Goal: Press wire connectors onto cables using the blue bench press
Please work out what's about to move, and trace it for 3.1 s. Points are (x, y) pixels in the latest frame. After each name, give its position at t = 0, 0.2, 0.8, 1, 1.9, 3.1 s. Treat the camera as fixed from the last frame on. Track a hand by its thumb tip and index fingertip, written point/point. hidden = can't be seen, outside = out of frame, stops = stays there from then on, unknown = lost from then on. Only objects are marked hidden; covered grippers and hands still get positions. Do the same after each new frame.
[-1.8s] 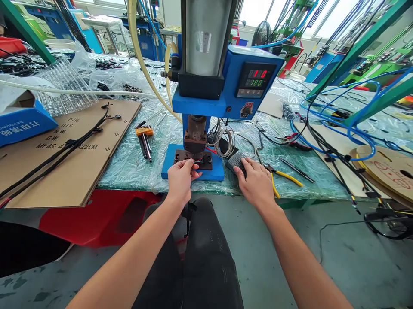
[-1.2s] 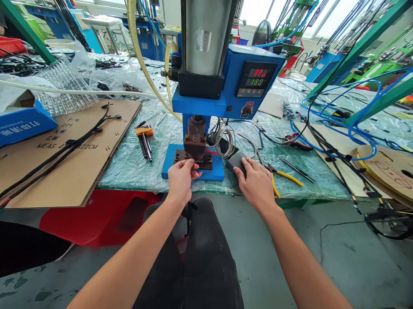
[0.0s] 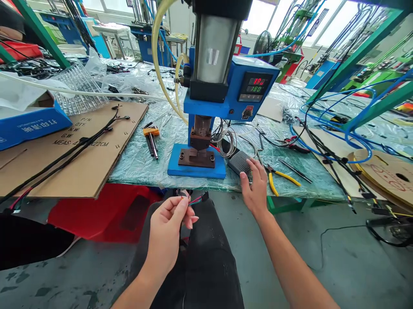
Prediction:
black cable harness with connectors: (188, 215) (187, 224) (189, 231) (185, 230) (189, 236) (133, 242)
left hand: (190, 196)/(190, 204) (189, 209)/(190, 215) (197, 226)/(200, 229) (189, 224)/(191, 228) (195, 232)/(201, 238) (93, 212)/(107, 195)
right hand: (242, 173)/(245, 161) (223, 195)/(213, 188) (201, 206)/(195, 211) (203, 207)/(196, 199) (200, 206)/(198, 196) (156, 256)/(143, 268)

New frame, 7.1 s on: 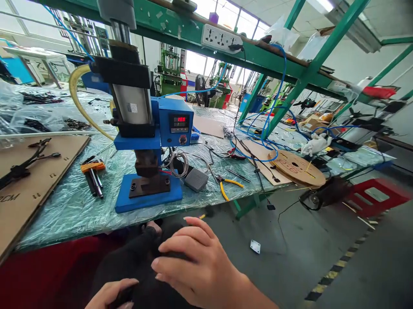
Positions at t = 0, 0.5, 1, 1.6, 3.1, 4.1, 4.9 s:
black cable harness with connectors: (139, 290) (142, 278) (148, 262) (186, 236) (158, 233) (155, 231) (147, 212)
right hand: (157, 278)/(155, 275) (162, 262)/(156, 244) (167, 243)/(160, 247) unknown

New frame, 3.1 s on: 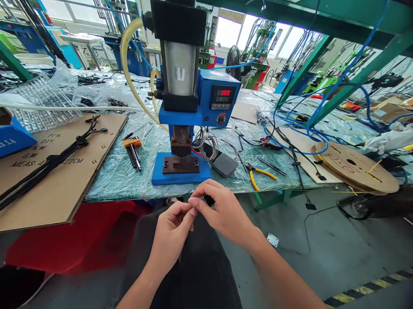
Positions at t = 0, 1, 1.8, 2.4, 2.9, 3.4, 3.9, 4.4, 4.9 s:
black cable harness with connectors: (195, 210) (191, 207) (182, 189) (176, 192) (175, 191) (175, 192) (174, 195) (174, 197) (171, 198)
left hand: (197, 207)/(197, 212) (192, 204)/(194, 208) (185, 182)/(186, 188) (186, 161)/(184, 167) stops
right hand: (195, 198)/(193, 200) (195, 194)/(190, 199) (189, 179)/(186, 178) (191, 170)/(182, 161) (189, 169)/(181, 160) (187, 169)/(181, 160) (189, 170)/(182, 162) (189, 169)/(182, 161) (189, 166)/(182, 160)

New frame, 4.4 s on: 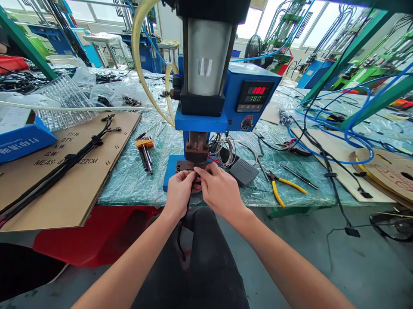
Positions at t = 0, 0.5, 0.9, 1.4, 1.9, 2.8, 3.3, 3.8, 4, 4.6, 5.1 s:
black cable harness with connectors: (186, 210) (184, 212) (184, 212) (184, 216) (185, 217) (183, 227) (184, 227) (184, 229) stops
right hand: (203, 178)/(195, 167) (204, 175)/(196, 167) (203, 176)/(195, 168) (203, 176)/(196, 167) (204, 177)/(195, 167) (238, 173)/(236, 162) (240, 172)/(242, 163) stops

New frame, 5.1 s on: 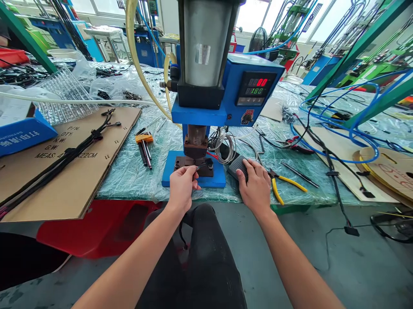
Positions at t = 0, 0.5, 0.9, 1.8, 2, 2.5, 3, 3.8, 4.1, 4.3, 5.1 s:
black cable harness with connectors: (182, 225) (196, 196) (199, 215) (197, 221) (198, 223) (197, 222) (191, 206) (191, 211) stops
left hand: (198, 165)/(197, 171) (199, 188)/(200, 195) (199, 208)/(202, 212) (199, 216)/(202, 224) (200, 218)/(203, 219) (200, 217)/(202, 223) (195, 194)/(195, 196) (201, 165)/(196, 169) stops
right hand: (239, 170)/(243, 159) (242, 174)/(243, 162) (209, 207)/(205, 201) (203, 207)/(196, 207) (201, 208)/(200, 216) (199, 207)/(201, 217) (203, 196)/(197, 196) (204, 175)/(194, 163) stops

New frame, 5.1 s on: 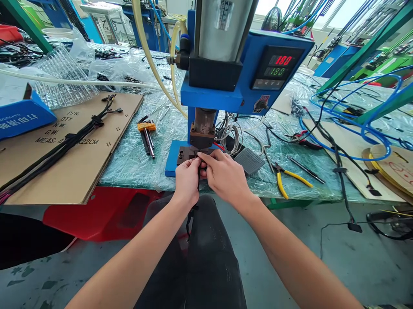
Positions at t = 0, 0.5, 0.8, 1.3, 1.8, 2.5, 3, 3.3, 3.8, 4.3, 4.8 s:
black cable harness with connectors: (195, 204) (195, 206) (195, 206) (195, 206) (195, 207) (196, 208) (195, 208) (197, 204) (190, 247) (195, 258) (195, 263)
left hand: (204, 156)/(202, 162) (202, 157)/(202, 162) (202, 157)/(202, 162) (203, 157)/(201, 162) (203, 157)/(202, 162) (204, 157)/(202, 162) (203, 157)/(202, 161) (205, 172)/(204, 180) (193, 232)/(193, 237) (197, 244)/(201, 246) (197, 251)/(205, 256)
right hand: (209, 165)/(199, 153) (212, 164)/(206, 153) (232, 162)/(230, 151) (248, 165)/(250, 156) (249, 165)/(251, 156) (249, 165)/(251, 156) (248, 166)/(252, 156) (248, 166)/(252, 156) (219, 204)/(211, 192) (199, 234)/(191, 232) (198, 236)/(189, 235)

